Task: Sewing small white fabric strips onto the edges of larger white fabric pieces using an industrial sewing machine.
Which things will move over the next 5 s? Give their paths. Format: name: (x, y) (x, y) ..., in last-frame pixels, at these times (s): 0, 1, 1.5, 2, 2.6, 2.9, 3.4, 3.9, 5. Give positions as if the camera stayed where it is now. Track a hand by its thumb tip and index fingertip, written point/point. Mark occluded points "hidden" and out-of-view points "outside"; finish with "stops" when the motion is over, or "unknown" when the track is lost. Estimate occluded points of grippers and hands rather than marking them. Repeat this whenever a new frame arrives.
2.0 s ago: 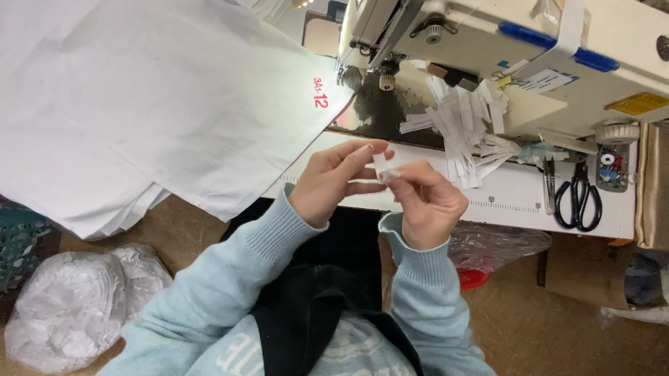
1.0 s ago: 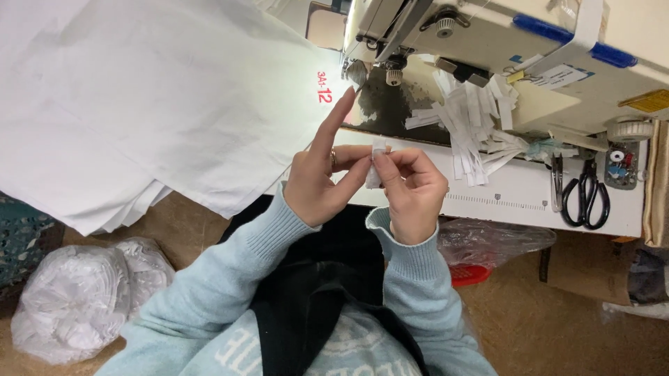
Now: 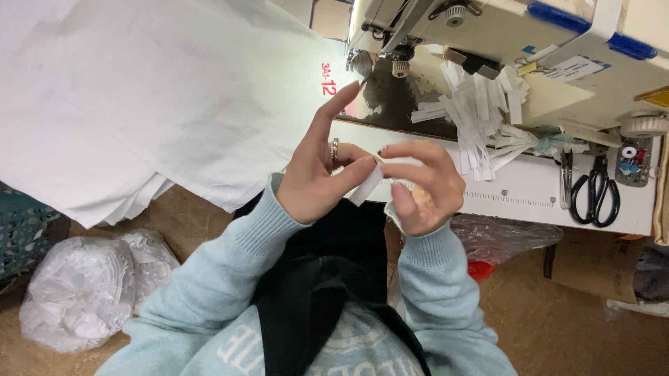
white cloth marked 3A1-12: (222, 79) (196, 65) (182, 74) (173, 63) (176, 47) (175, 44) (168, 42) (164, 45) outside
small white fabric strip: (368, 183) (353, 79) (345, 82) (347, 78) (351, 72) (349, 71) (349, 66) (349, 71) hidden
left hand: (373, 157)/(352, 85) (349, 90)/(347, 85) (347, 101)/(350, 88) (340, 95)/(349, 78) (339, 86)/(349, 74) (340, 77)/(342, 76) (341, 71)/(339, 74) (338, 78)/(338, 79) outside
right hand: (397, 176)/(387, 162) (362, 79)/(368, 76) (356, 88)/(357, 81) (355, 99)/(353, 83) (359, 94)/(356, 76) (361, 88)/(358, 71) (395, 55)/(366, 68) (388, 64)/(359, 77) (273, 60)/(303, 33)

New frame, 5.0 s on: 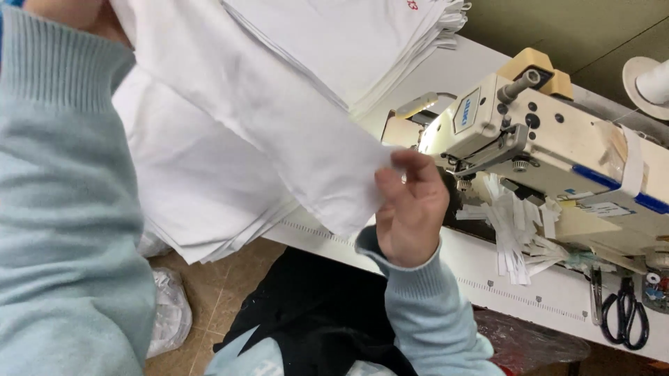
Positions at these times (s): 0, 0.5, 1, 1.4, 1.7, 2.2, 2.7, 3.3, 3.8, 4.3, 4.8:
white cloth marked 3A1-12: (277, 110) outside (381, 105) (381, 105) (381, 105) (381, 105) (381, 105) (381, 105) hidden hidden hidden
white cloth marked 3A1-11: (199, 172) (199, 172) (217, 127) (191, 153) (270, 164) (309, 164) (308, 170) (332, 184) stops
small white fabric strip: hidden hidden hidden hidden hidden hidden hidden (474, 262) (450, 254) (452, 254) (443, 258)
right hand: (380, 173)/(402, 158) outside (308, 133)/(326, 128) (284, 137)/(286, 133) (386, 172)/(394, 160) (426, 200)/(436, 200) (486, 206)/(495, 203) (490, 236)/(499, 233) (434, 292)/(432, 283) (448, 249)/(448, 253) (443, 251)/(456, 251)

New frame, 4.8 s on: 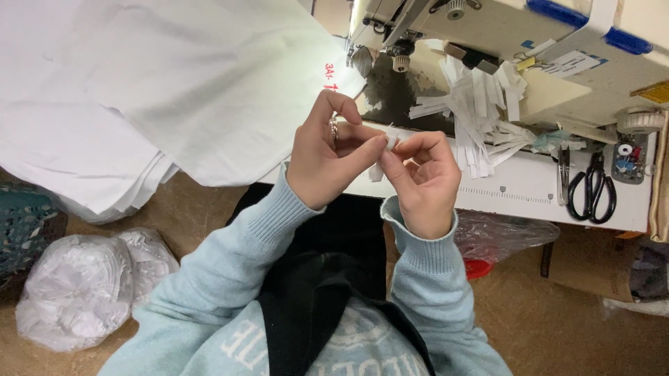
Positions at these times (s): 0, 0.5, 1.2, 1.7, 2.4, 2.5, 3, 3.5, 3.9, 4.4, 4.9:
white cloth marked 3A1-11: (217, 79) (217, 79) (217, 79) (215, 72) (218, 74) (220, 74) (214, 74) (206, 61) (205, 57) (201, 61) (202, 55)
small white fabric strip: (382, 157) (377, 178) (372, 148) (377, 83) (363, 86) (363, 84) (359, 82) (357, 76) stops
left hand: (378, 140)/(356, 121) (382, 153)/(359, 125) (374, 129)/(361, 132) (345, 89)/(344, 85) (345, 98)/(346, 90) (345, 98)/(347, 89) (351, 91)/(340, 96) (343, 69)/(340, 75) (342, 69)/(341, 70) (348, 81)/(350, 67) (345, 66)/(333, 75)
right hand: (382, 150)/(399, 147) (382, 160)/(394, 157) (381, 131)/(376, 129) (380, 78)/(378, 79) (368, 81)/(365, 80) (367, 82)/(366, 81) (365, 75)/(362, 79) (358, 85)/(358, 70) (357, 86)/(359, 65) (353, 93)/(356, 64) (370, 79)/(360, 66)

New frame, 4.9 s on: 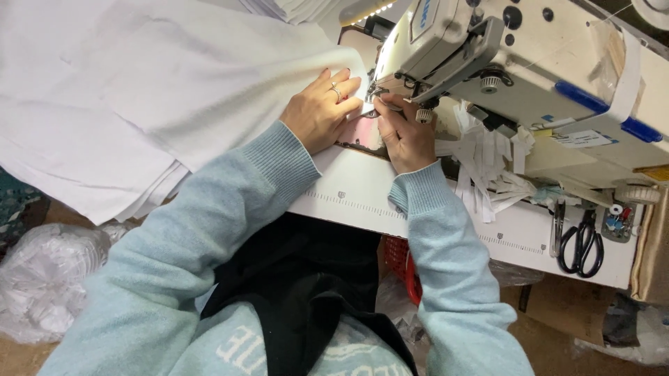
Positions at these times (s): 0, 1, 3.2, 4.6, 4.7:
white cloth marked 3A1-11: (222, 77) (213, 80) outside stops
white cloth marked 3A1-10: (78, 141) (78, 141) (129, 72) (210, 81) (210, 80)
small white fabric strip: (369, 106) (370, 102) outside hidden hidden
left hand: (362, 105)/(348, 111) (356, 99)/(349, 106) outside (349, 132)/(360, 110) (347, 134)/(361, 110)
right hand: (382, 117)/(374, 103) (393, 112)/(379, 103) (237, 54)/(262, 38) (362, 124)/(368, 111) (364, 122)/(369, 110)

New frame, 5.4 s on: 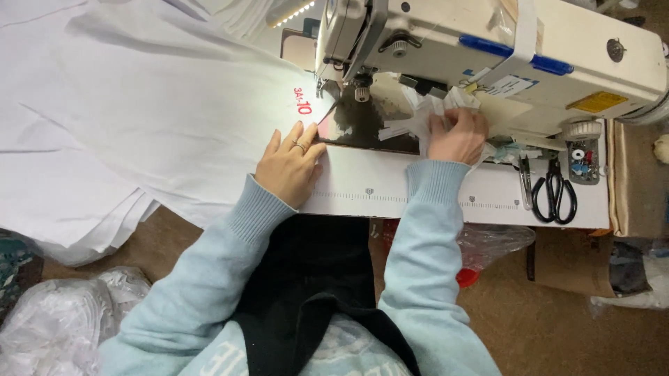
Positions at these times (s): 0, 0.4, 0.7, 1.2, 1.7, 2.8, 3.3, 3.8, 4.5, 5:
small white fabric strip: hidden (453, 111) (444, 130) (429, 166) (427, 161) (400, 156) (371, 166) (349, 164) (333, 174) (330, 198)
left hand: (319, 166)/(322, 145) (324, 169)/(328, 156) (349, 180)/(354, 176) (381, 176)/(386, 170) (377, 177)/(380, 169) (404, 133)/(392, 121) (371, 146)/(357, 129) (340, 158)/(323, 134) (335, 161)/(310, 125) (332, 170)/(312, 131)
right hand: (436, 116)/(448, 115) (444, 121)/(452, 124) (441, 145)/(456, 139) (437, 164)/(449, 166) (433, 146)/(441, 151) (404, 166)/(409, 166) (366, 192)/(363, 185) (348, 163)/(346, 177) (339, 166)/(352, 156) (338, 173)/(342, 173)

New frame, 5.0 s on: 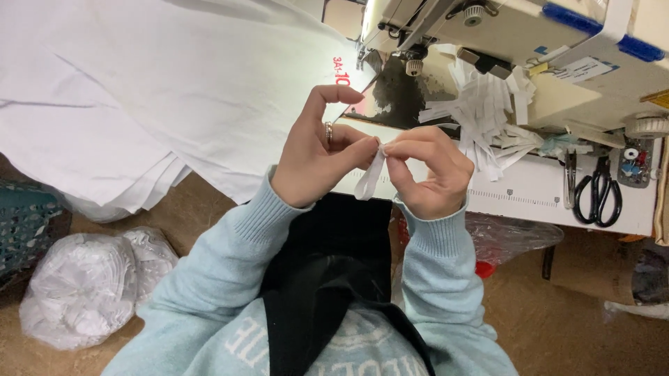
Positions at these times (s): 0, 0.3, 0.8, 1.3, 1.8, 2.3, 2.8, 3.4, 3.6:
white cloth marked 3A1-10: (222, 81) (222, 81) (222, 81) (212, 60) (207, 66) (206, 57) stops
small white fabric strip: (371, 174) (375, 156) (373, 129) (363, 75) (358, 81) (361, 73) (363, 72) (362, 67) (361, 67)
left hand: (376, 145)/(359, 100) (374, 140)/(356, 98) (352, 110)/(354, 82) (354, 84)/(346, 88) (347, 89)/(352, 81) (352, 80)/(352, 77) (353, 74)/(350, 77) (351, 72)/(351, 71) (352, 71)/(353, 69)
right hand: (383, 148)/(386, 149) (403, 144)/(389, 126) (373, 111)/(372, 110) (372, 58)/(374, 69) (366, 84)/(365, 72) (367, 89)/(367, 73) (371, 90)/(370, 68) (402, 60)/(370, 65) (402, 57)/(372, 62)

